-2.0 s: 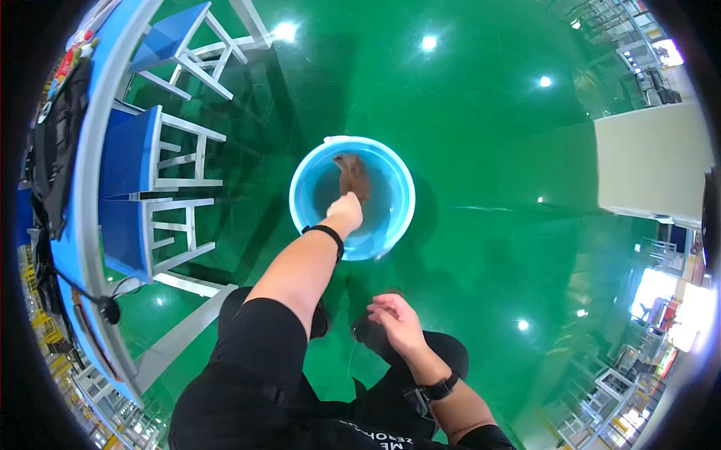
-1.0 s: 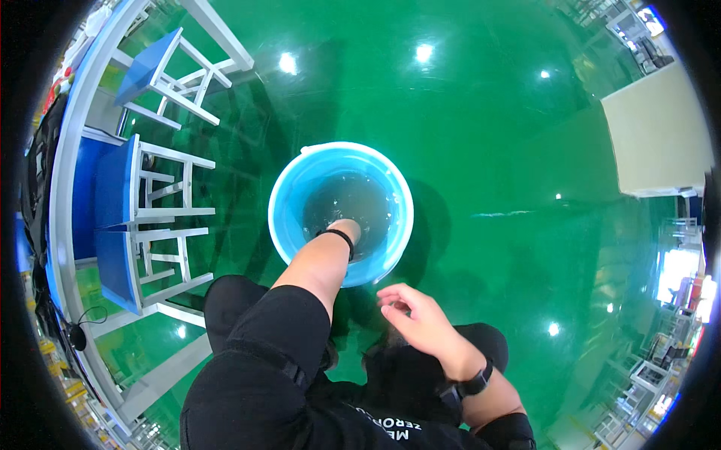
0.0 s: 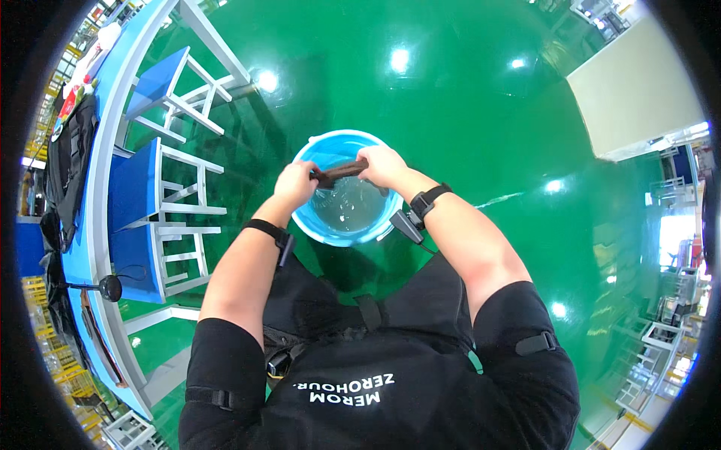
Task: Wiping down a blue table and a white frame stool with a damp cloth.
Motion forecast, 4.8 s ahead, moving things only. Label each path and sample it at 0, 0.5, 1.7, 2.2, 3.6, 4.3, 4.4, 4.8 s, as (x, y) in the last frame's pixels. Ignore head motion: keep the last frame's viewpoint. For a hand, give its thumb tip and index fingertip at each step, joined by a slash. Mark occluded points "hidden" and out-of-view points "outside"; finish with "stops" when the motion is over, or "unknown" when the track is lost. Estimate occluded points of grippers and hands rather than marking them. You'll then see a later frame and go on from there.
brown cloth: (339, 172) (358, 157) hidden hidden hidden hidden hidden (649, 354)
left hand: (314, 184)/(316, 173) (363, 170)/(358, 156) (333, 172)/(353, 157) (353, 206)/(352, 203) (329, 220)/(326, 215) (252, 159)/(247, 165) (254, 99)/(247, 110) (652, 109)/(643, 98)
right hand: (360, 176)/(360, 165) (358, 158)/(358, 140) (330, 189)/(341, 183) (359, 213)/(362, 210) (340, 216)/(342, 214) (554, 448)/(562, 437) outside (652, 345)/(649, 350)

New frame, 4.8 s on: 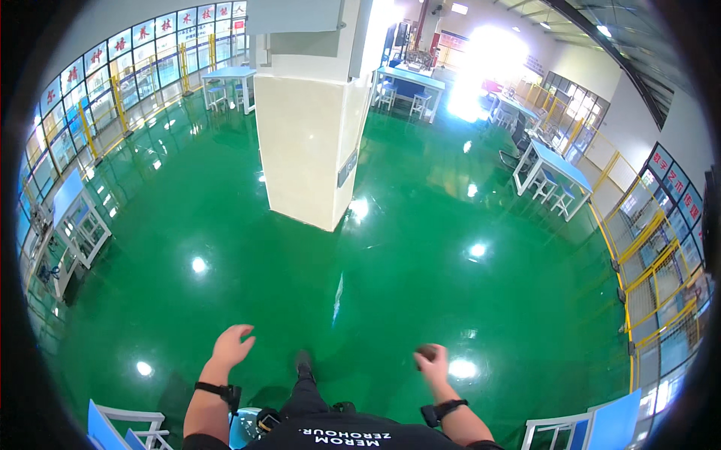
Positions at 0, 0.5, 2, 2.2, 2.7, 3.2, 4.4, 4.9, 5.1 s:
brown cloth: (426, 353) (342, 229) (405, 122) (415, 114) (409, 94) (416, 85) (407, 82) (411, 65) (410, 73)
left hand: (254, 340)/(250, 330) (327, 231)/(326, 223) (404, 116)/(404, 121) (418, 107)/(416, 109) (404, 88)/(405, 89) (409, 81)/(410, 81) (401, 79)/(401, 79) (406, 64)/(406, 65) (405, 74)/(405, 75)
right hand: (416, 354)/(428, 347) (352, 229)/(355, 222) (410, 118)/(408, 118) (420, 110)/(418, 110) (419, 92)/(417, 92) (423, 85)/(422, 86) (412, 81)/(412, 83) (416, 67)/(416, 67) (414, 76)/(414, 77)

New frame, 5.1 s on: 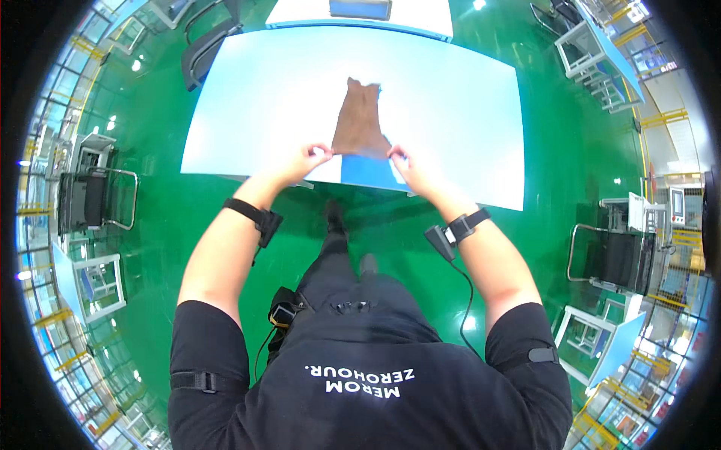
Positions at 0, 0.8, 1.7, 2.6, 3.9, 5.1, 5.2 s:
brown cloth: (360, 121) (369, 140) (473, 114) (370, 106) (311, 117) (322, 81) (336, 67)
left hand: (330, 158)/(328, 157) (287, 134)/(276, 114) (267, 131)/(260, 113) unknown
right hand: (394, 157)/(394, 155) (341, 145)/(351, 120) (455, 109)/(468, 93) (368, 116)/(366, 96) (300, 136)/(295, 113) (313, 93)/(306, 77) (323, 78)/(320, 62)

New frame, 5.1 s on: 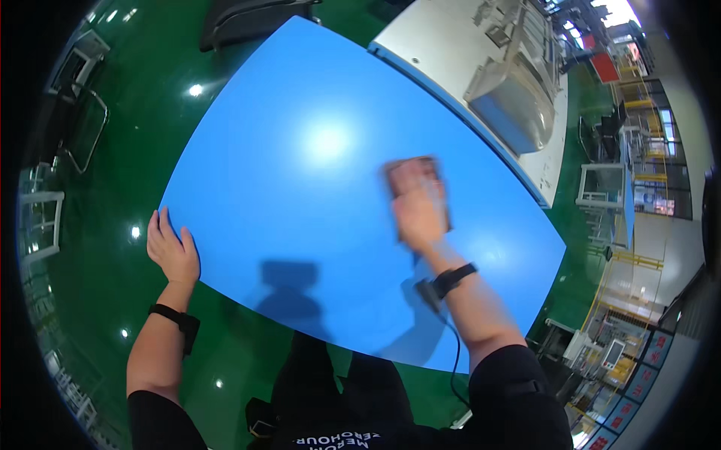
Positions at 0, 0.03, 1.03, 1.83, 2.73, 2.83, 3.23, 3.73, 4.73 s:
brown cloth: (416, 197) (441, 187) (178, 230) (288, 123) (294, 47) (300, 50) (312, 60) (328, 73) (371, 95)
left hand: (182, 228)/(163, 207) (185, 227)/(166, 206) (198, 223)/(168, 207) (309, 134)/(309, 97) (317, 50)/(316, 24) (322, 54)/(323, 28) unknown
right hand: (394, 204)/(397, 174) (416, 188)/(424, 161) (442, 206)/(453, 180) (437, 214)/(448, 186) (429, 217)/(440, 189) (429, 217)/(441, 189) (426, 217)/(438, 188) (426, 216)/(438, 188) (426, 210)/(438, 185)

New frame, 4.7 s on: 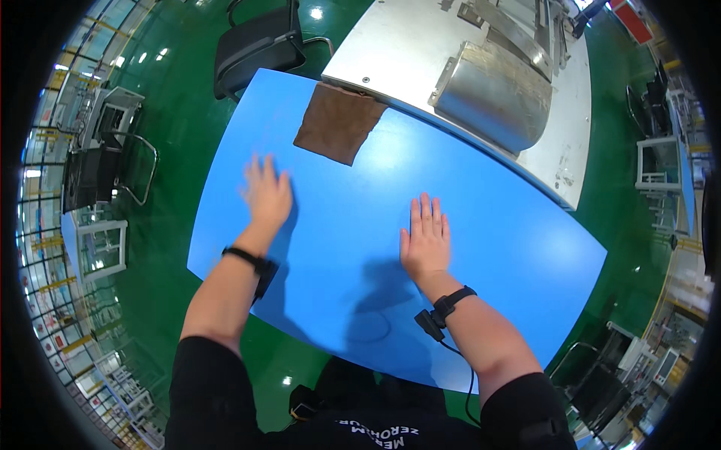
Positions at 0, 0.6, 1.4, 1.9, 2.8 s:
brown cloth: (338, 124) (342, 125) (555, 243) (553, 288) (497, 369)
left hand: (285, 175)/(268, 154) (268, 233)/(247, 209) (256, 228)/(239, 209) (326, 255)/(308, 235) (347, 263)/(335, 240)
right hand: (407, 230)/(416, 203) (308, 121)/(311, 94) (551, 233)/(561, 213) (571, 283)/(585, 275) (506, 381)/(496, 379)

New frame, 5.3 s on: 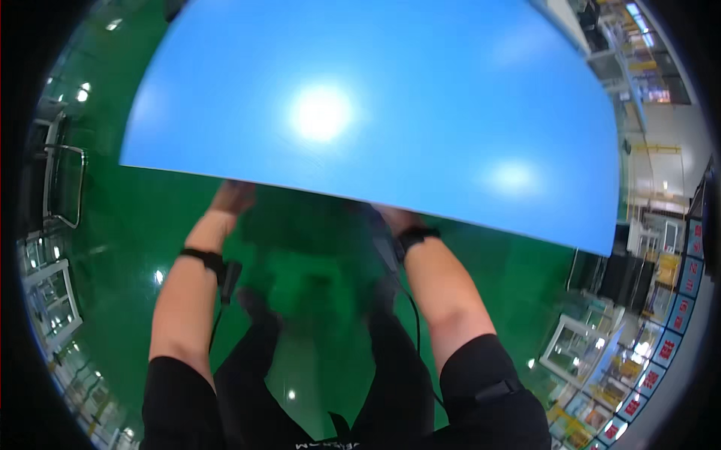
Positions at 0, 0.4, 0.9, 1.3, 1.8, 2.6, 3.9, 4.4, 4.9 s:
brown cloth: hidden (363, 289) (419, 308) (457, 319) (493, 328) outside (551, 222) (551, 203) (532, 200)
white frame stool with blue seat: hidden (351, 248) (379, 305) (370, 291) (366, 274) stops
white frame stool with blue seat: hidden hidden hidden hidden (495, 297) (579, 396) (505, 78) (504, 81) (544, 123)
left hand: (245, 182)/(246, 174) (274, 256)/(268, 244) (313, 278)/(316, 246) (328, 285)/(324, 271) (327, 278)/(327, 265) (540, 362)/(566, 317) (337, 114)/(336, 52) (353, 102)/(352, 47) unknown
right hand: (357, 185)/(362, 182) (361, 272)/(367, 263) (488, 237)/(477, 235) (501, 243)/(492, 237) (506, 321)/(505, 322) outside/(569, 439) (555, 202)/(565, 162) (555, 186)/(567, 158) (531, 204)/(547, 198)

